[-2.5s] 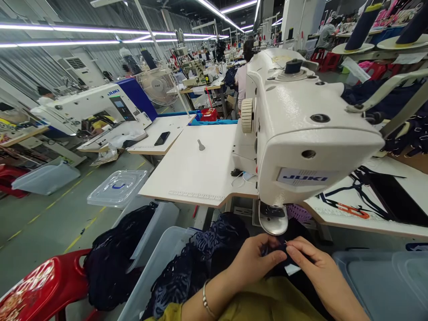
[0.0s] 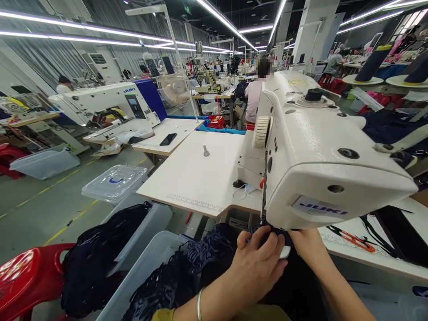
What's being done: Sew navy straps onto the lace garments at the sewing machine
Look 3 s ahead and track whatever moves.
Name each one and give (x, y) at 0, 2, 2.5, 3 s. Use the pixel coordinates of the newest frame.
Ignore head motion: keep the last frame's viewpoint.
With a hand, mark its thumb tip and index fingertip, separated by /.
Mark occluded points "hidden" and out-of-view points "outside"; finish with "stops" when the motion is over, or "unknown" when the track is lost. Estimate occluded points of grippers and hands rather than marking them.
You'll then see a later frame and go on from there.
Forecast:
navy lace garment with strap: (289, 263) (263, 241) (225, 246) (223, 257)
left hand: (285, 259)/(284, 238) (268, 266)/(242, 233) (196, 241)/(197, 230) (207, 273)/(207, 259)

